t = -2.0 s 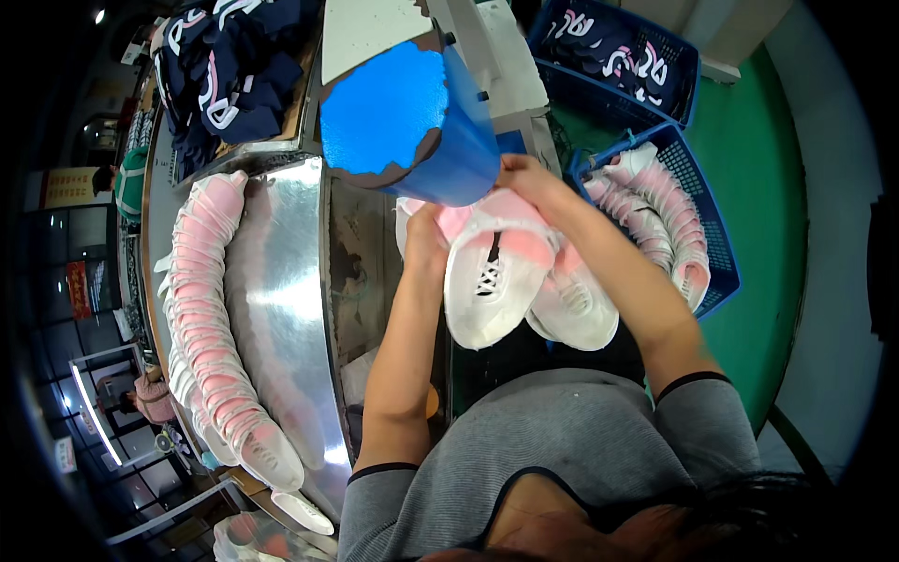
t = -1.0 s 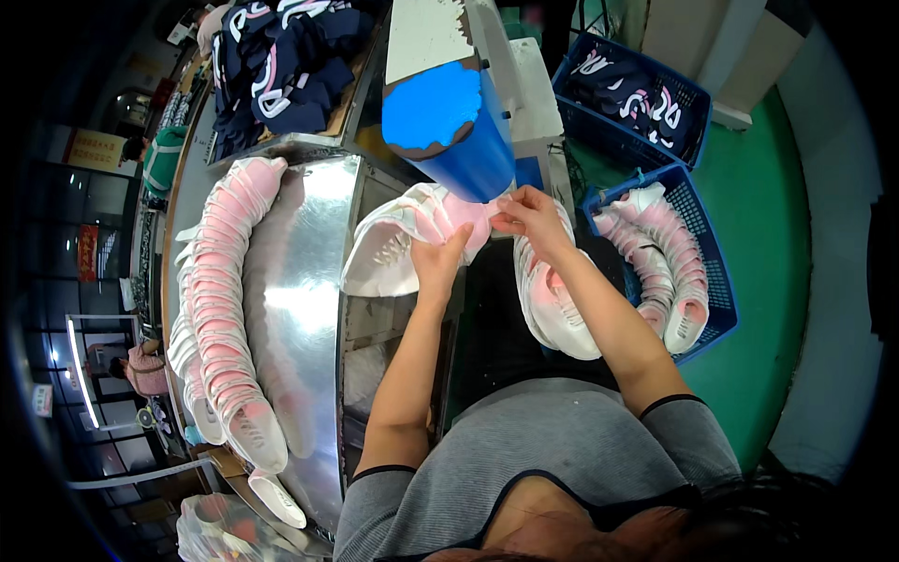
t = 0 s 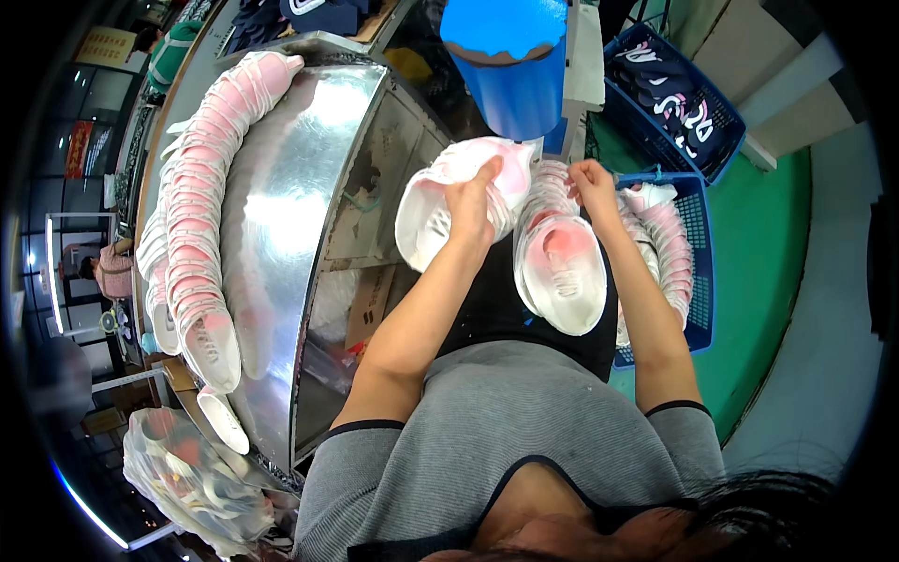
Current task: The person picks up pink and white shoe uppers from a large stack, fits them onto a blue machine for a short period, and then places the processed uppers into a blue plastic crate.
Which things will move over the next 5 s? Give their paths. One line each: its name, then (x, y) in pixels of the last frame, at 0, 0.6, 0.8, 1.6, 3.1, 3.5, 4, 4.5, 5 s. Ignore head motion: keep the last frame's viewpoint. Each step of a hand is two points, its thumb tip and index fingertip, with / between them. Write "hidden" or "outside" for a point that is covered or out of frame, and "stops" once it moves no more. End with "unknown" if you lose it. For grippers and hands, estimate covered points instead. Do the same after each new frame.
small bunch of pink and white shoe uppers: (461, 197) (256, 410) (217, 362) (216, 374) stops
short stack of pink and white shoe uppers: (559, 256) (553, 246) (564, 244) (538, 264) stops
small bunch of pink and white shoe uppers: hidden hidden hidden (430, 284) (525, 215) (470, 238) (460, 153) (452, 158) (497, 189)
left hand: (499, 159)/(491, 153) (243, 373)/(230, 379) (206, 328)/(203, 336) (466, 238)/(499, 233) (488, 134)/(506, 136) (495, 247)/(495, 241) (491, 147)/(492, 141) (494, 161)/(486, 150) (482, 147)/(499, 142)
right hand: (572, 169)/(569, 173) (561, 232)/(563, 198) (578, 235)/(583, 211) (475, 260)/(515, 189) (543, 138)/(543, 149) (545, 200)/(544, 195) (531, 146)/(532, 152) (526, 157)/(531, 157) (544, 122)/(541, 130)

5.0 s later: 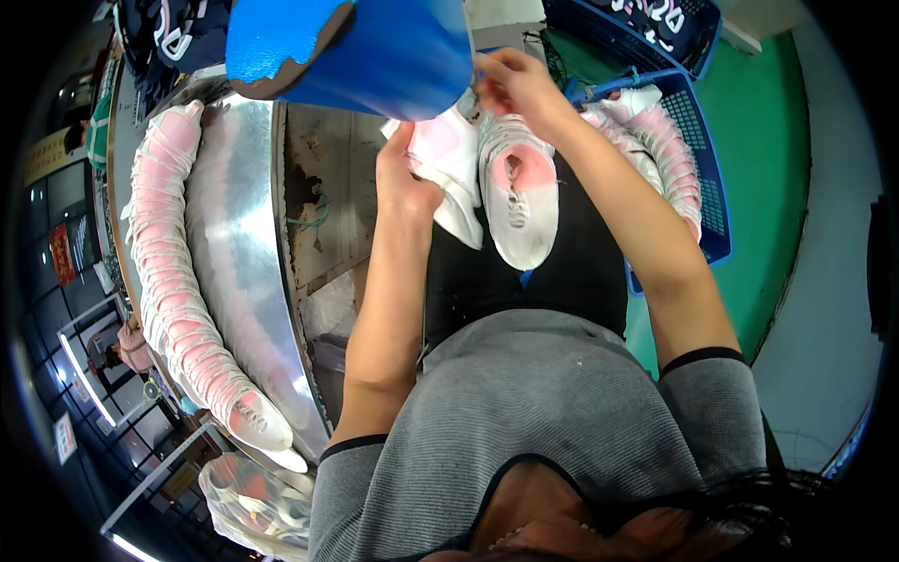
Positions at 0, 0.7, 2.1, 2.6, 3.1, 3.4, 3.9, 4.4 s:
short stack of pink and white shoe uppers: (517, 190) (518, 202) (531, 245) stops
small bunch of pink and white shoe uppers: (442, 166) (294, 391) (272, 437) stops
small bunch of pink and white shoe uppers: hidden hidden (465, 224) (433, 155) (485, 163) (436, 228) (367, 136) (396, 188)
left hand: (412, 119)/(431, 105) (309, 389)/(289, 359) (407, 208)/(445, 192) (425, 131)/(427, 116) (405, 99)/(429, 89) (399, 231)/(411, 211) (427, 123)/(418, 108) (349, 156)/(369, 134)
right hand: (480, 62)/(480, 72) (530, 171)/(507, 142) (581, 151)/(560, 147) (469, 122)/(469, 121) (467, 76)/(472, 80) (533, 112)/(531, 116) (468, 105)/(470, 106) (525, 126)/(526, 80)

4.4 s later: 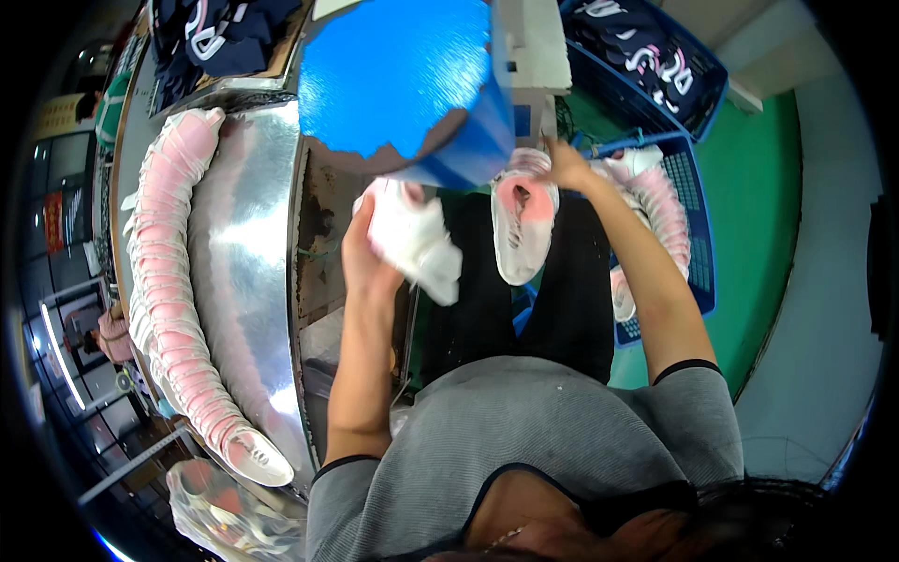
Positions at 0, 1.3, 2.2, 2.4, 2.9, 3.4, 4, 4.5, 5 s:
short stack of pink and white shoe uppers: (524, 218) (524, 218) (524, 218) (524, 218) (524, 218) (524, 218) (524, 218) (540, 250) (539, 246)
small bunch of pink and white shoe uppers: (413, 235) (260, 469) (260, 469) (260, 469) (260, 469) (260, 469) (260, 469) hidden hidden
small bunch of pink and white shoe uppers: hidden (492, 288) (452, 245) (460, 224) (487, 240) (412, 249) (444, 215) (262, 456) (263, 469)
left hand: (373, 197)/(394, 178) (378, 433)/(382, 394) (451, 211)/(451, 196) (452, 171)/(454, 161) (414, 140)/(445, 138) (452, 243)/(440, 213) (420, 147)/(441, 146) (260, 448)/(252, 433) (227, 429)/(228, 436)
right hand: (534, 183)/(541, 137) (536, 257)/(550, 218) (477, 214)/(481, 198) (495, 184)/(492, 180) (488, 143)/(485, 145) (485, 211)/(485, 200) (511, 124)/(508, 136) (541, 209)/(542, 188) (599, 201)/(626, 166)

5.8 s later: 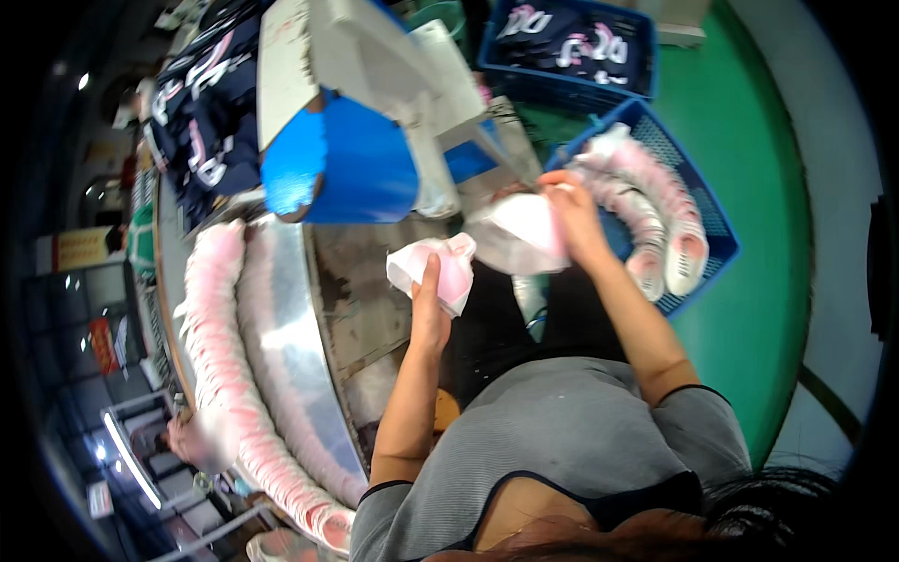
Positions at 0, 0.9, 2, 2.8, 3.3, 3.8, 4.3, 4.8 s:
short stack of pink and white shoe uppers: (478, 253) (456, 264) (418, 261) hidden hidden hidden hidden hidden
long stack of pink and white shoe uppers: (670, 200) (670, 200) (670, 200) (670, 200) (670, 200) (661, 171) (647, 163) (649, 161)
left hand: (432, 256)/(441, 246) (389, 218)/(406, 207) (386, 235)/(395, 225) (279, 412)/(272, 413) (423, 371)/(408, 352) (600, 185)/(592, 149) (600, 171)/(590, 141) (621, 171)/(614, 137)
right hand: (539, 195)/(534, 187) (452, 186)/(456, 195) (473, 179)/(473, 185) (540, 256)/(542, 257) (670, 270)/(671, 272) (681, 239)/(683, 255) (671, 213)/(673, 221) (668, 205)/(671, 214)

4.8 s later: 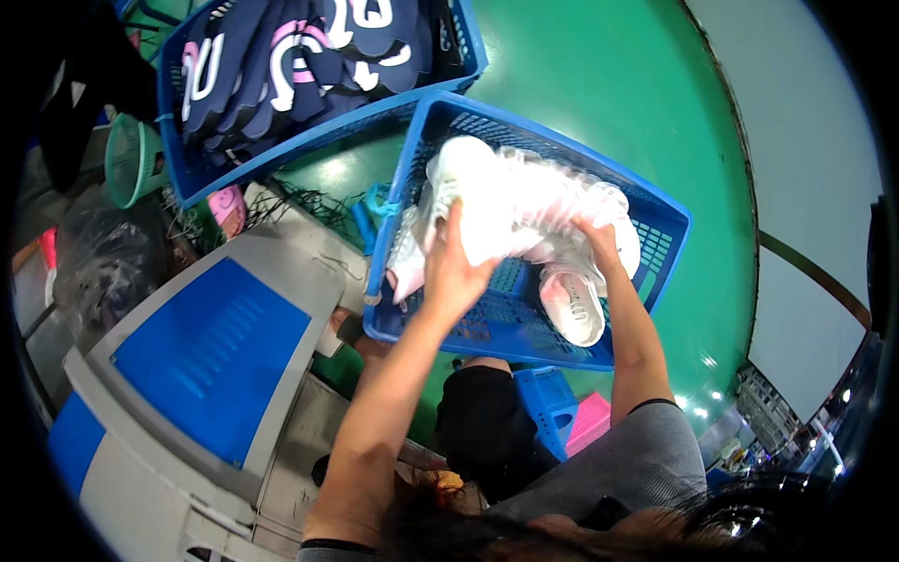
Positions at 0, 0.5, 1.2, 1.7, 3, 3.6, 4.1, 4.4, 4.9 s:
long stack of pink and white shoe uppers: (531, 200) (543, 504) outside outside outside outside stops
left hand: (492, 262)/(454, 204) outside unknown
right hand: (574, 222)/(579, 222) (579, 376)/(559, 323) (605, 515)/(576, 486) outside/(626, 550) (447, 541)/(452, 502) outside outside outside outside

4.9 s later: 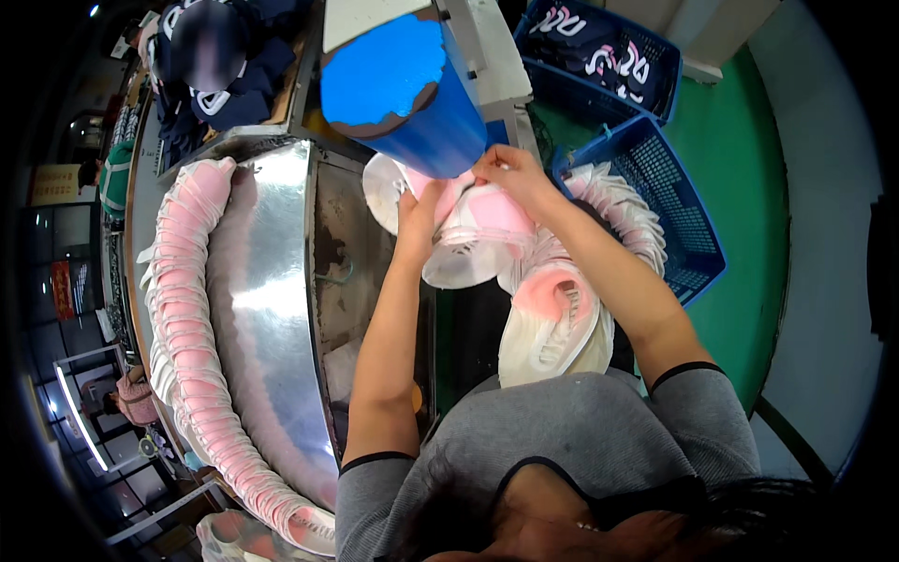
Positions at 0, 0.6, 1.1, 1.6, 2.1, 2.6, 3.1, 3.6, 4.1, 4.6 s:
long stack of pink and white shoe uppers: (555, 306) (555, 306) (555, 306) (555, 306) (555, 306) (555, 306) (555, 306) (539, 289) (549, 283) hidden
small bunch of pink and white shoe uppers: (449, 218) (430, 262) (394, 260) (420, 212) (412, 242) (388, 262) (407, 216) (369, 307) (230, 270) (197, 317)
left hand: (441, 179)/(448, 174) (395, 265)/(406, 245) (421, 235)/(417, 216) (441, 191)/(439, 177) (382, 222)/(381, 209) (453, 227)/(423, 204) (421, 181)/(425, 171) (352, 299)/(346, 269) (226, 221)/(213, 232) (347, 366)/(379, 316)
right hand: (478, 170)/(478, 174) (540, 149)/(531, 152) (496, 188)/(501, 177) (473, 171)/(482, 176) (523, 143)/(519, 154) (475, 198)/(482, 186) (470, 154)/(473, 155) (557, 270)/(561, 240) (565, 247)/(559, 227) (532, 236)/(545, 192)

